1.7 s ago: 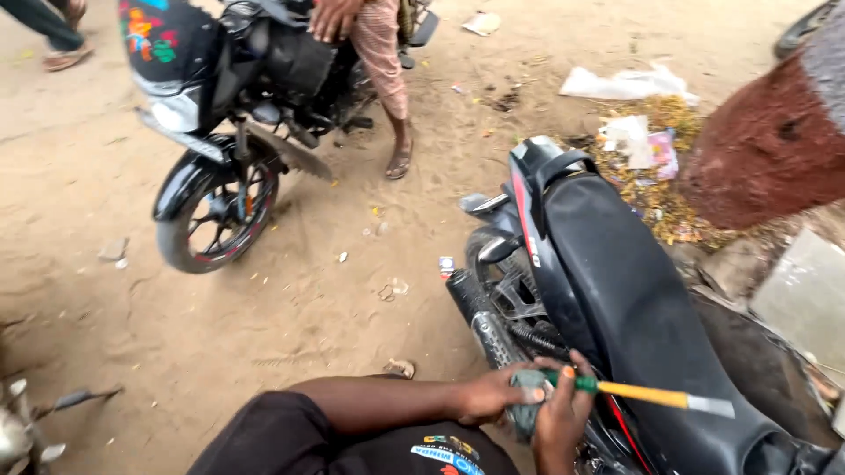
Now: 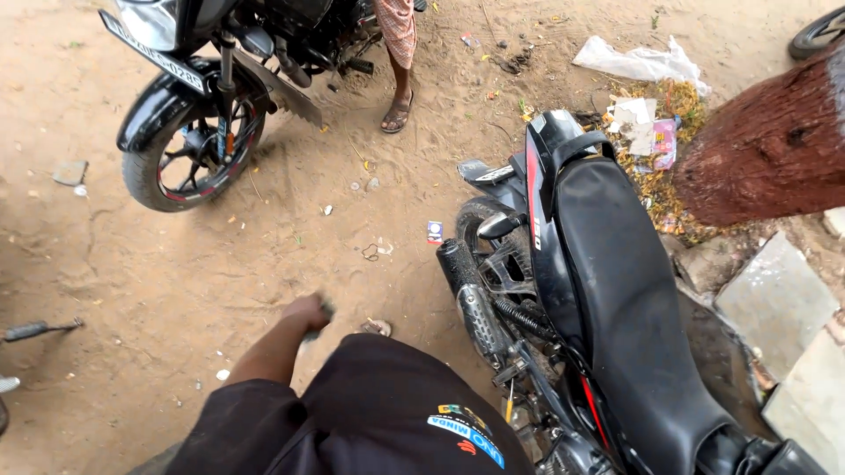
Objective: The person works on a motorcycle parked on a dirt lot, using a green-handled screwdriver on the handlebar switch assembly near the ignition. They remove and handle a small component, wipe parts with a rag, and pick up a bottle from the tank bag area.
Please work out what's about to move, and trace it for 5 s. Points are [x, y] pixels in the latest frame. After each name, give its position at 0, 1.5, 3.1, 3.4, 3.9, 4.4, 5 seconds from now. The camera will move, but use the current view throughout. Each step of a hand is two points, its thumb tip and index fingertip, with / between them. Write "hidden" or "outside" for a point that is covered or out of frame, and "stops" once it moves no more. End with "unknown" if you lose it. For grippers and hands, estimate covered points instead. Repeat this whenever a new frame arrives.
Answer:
green-handled screwdriver with yellow shaft: [510, 409] [438, 329] [409, 386] [372, 379] [440, 329] outside outside
crumpled green and beige rag: [317, 321] [415, 322] [379, 366] [370, 354] [427, 314] [531, 351] [656, 361]
left hand: [328, 322]/[322, 307] outside outside [415, 107]/[423, 105] [431, 313]/[460, 322] [537, 354]/[541, 342] [640, 389]/[652, 359]
right hand: [499, 453]/[496, 444] [416, 307]/[430, 314] [387, 369]/[394, 380] [370, 353]/[376, 383] [444, 333]/[454, 332] outside outside

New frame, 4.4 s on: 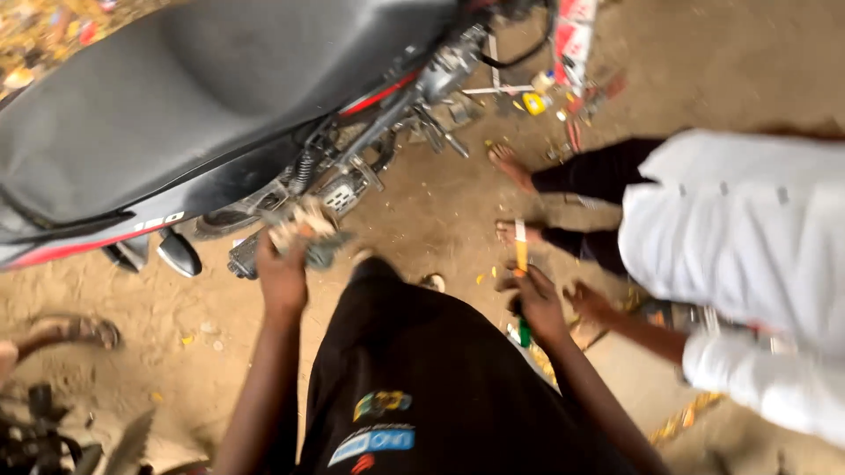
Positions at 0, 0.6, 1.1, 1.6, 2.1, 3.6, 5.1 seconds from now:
green-handled screwdriver with yellow shaft: [522, 282] [652, 167] outside outside outside outside outside
crumpled green and beige rag: [308, 234] [297, 11] [295, 2] [328, 7] stops
left hand: [307, 231]/[296, 216] [343, 30]/[299, 11] [331, 13]/outside outside outside outside outside
right hand: [510, 276]/[499, 268] [655, 149]/[641, 150] outside outside outside outside outside

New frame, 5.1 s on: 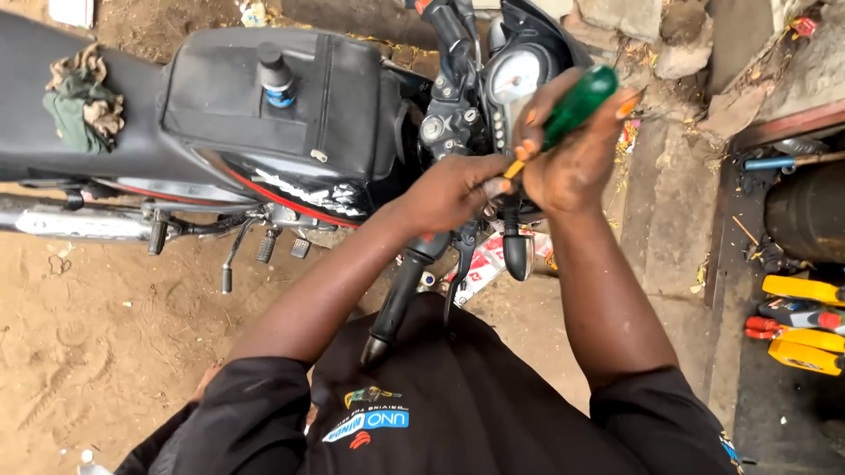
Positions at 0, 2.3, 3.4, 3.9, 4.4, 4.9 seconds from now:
green-handled screwdriver with yellow shaft: [541, 140] hidden [518, 124] [514, 132] [486, 142] [495, 153]
right hand: [638, 97]/[549, 122] [567, 98]/[520, 109] [579, 75]/[515, 81] [568, 102]/[511, 101] [522, 113]/[481, 114] [499, 113]/[494, 113]

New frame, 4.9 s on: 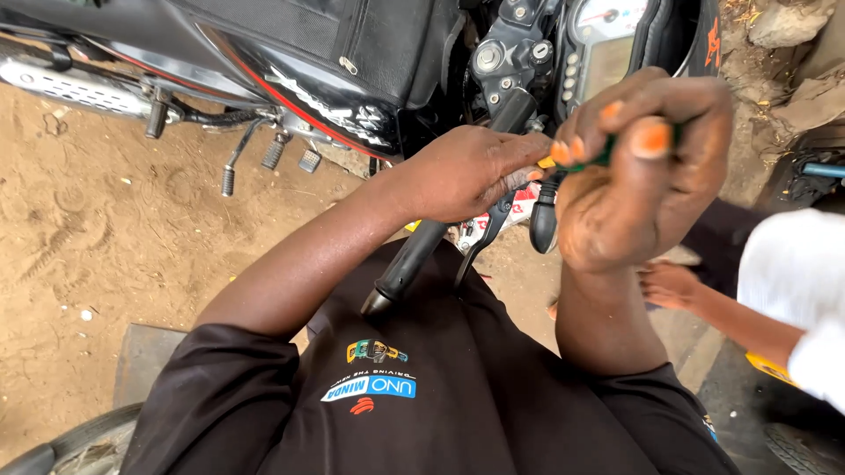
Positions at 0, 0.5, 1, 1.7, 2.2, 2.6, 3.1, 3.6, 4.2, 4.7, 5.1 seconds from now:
green-handled screwdriver with yellow shaft: [588, 153] [597, 138] [585, 146] [579, 158] [586, 158] [585, 164] [580, 146] [588, 134] [658, 110] [630, 112] [622, 120]
left hand: [512, 177]/[558, 140] [523, 175]/[576, 145] [553, 187]/[552, 160] [558, 184]/[564, 145] [562, 185]/[575, 160] [575, 196]/[578, 151] [550, 192]/[561, 155] [504, 191]/[515, 166] [510, 153]/[500, 148] [524, 129]/[534, 123] [549, 170]/[551, 151]
right hand: [637, 122]/[620, 111] [665, 151]/[634, 124] [595, 143]/[659, 117] [594, 188]/[596, 146] [612, 186]/[612, 141] [609, 192]/[618, 167] [565, 182]/[575, 128] [595, 149]/[588, 106] [690, 120]/[673, 68] [634, 123]/[643, 84] [590, 135]/[626, 85]

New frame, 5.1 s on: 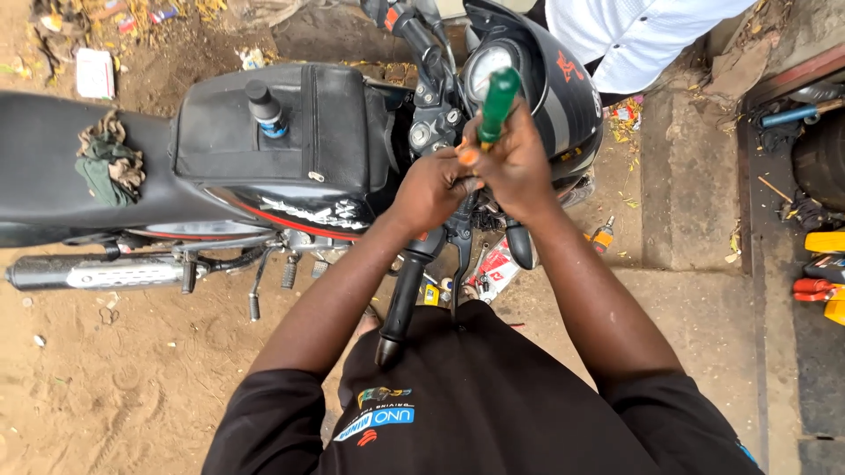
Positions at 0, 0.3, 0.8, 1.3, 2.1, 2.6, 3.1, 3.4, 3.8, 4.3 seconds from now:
green-handled screwdriver with yellow shaft: [491, 129] [517, 119] [477, 126] [506, 109] [573, 106] [543, 156] [545, 171] [531, 181] [529, 190] [550, 207]
left hand: [482, 189]/[477, 175] [483, 186]/[469, 166] [470, 187]/[473, 168] [477, 185]/[471, 172] [412, 159]/[408, 145] [308, 124]/[310, 126] [319, 129]/[314, 133] [318, 132]/[312, 130] [313, 139]/[308, 134] [466, 228]/[423, 186]
right hand: [473, 147]/[483, 107] [486, 139]/[504, 127] [474, 150]/[485, 142] [493, 132]/[486, 123] [547, 127]/[533, 120] [534, 169]/[522, 160] [536, 189]/[524, 178] [523, 201]/[510, 191] [524, 211]/[511, 201] [545, 221]/[533, 211]

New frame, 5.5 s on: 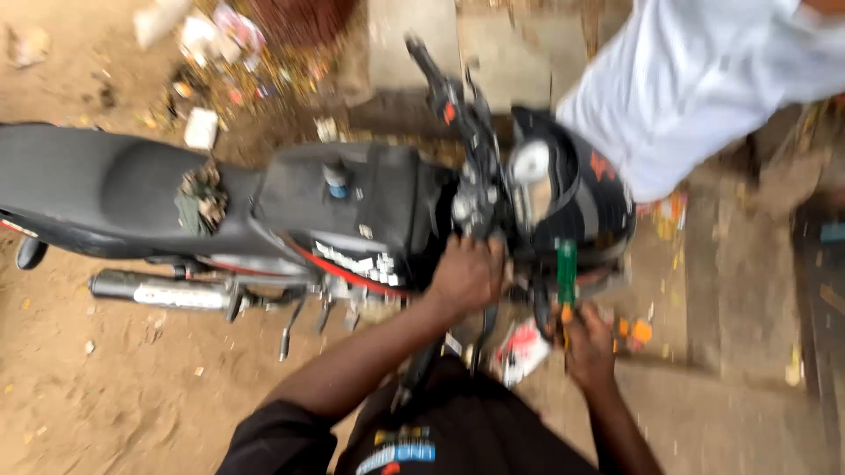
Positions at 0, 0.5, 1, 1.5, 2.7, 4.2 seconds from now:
green-handled screwdriver with yellow shaft: [566, 293] [573, 306] [558, 300] [548, 276] [517, 247] [385, 181]
rectangular reservoir cap with white underside: hidden [412, 221] [329, 211] [326, 203] stops
black rubber reservoir diaphragm: hidden hidden hidden hidden [299, 269] [284, 322]
left hand: [508, 269]/[487, 244] [399, 208]/[424, 212] [327, 205]/[329, 209] [326, 200]/[315, 209] [311, 253]/[308, 255] [268, 327]/[283, 321]
right hand: [567, 307]/[555, 305] [568, 315]/[559, 316] [544, 307]/[540, 294] [531, 280]/[533, 275] [512, 261]/[522, 251] [374, 179]/[384, 166]

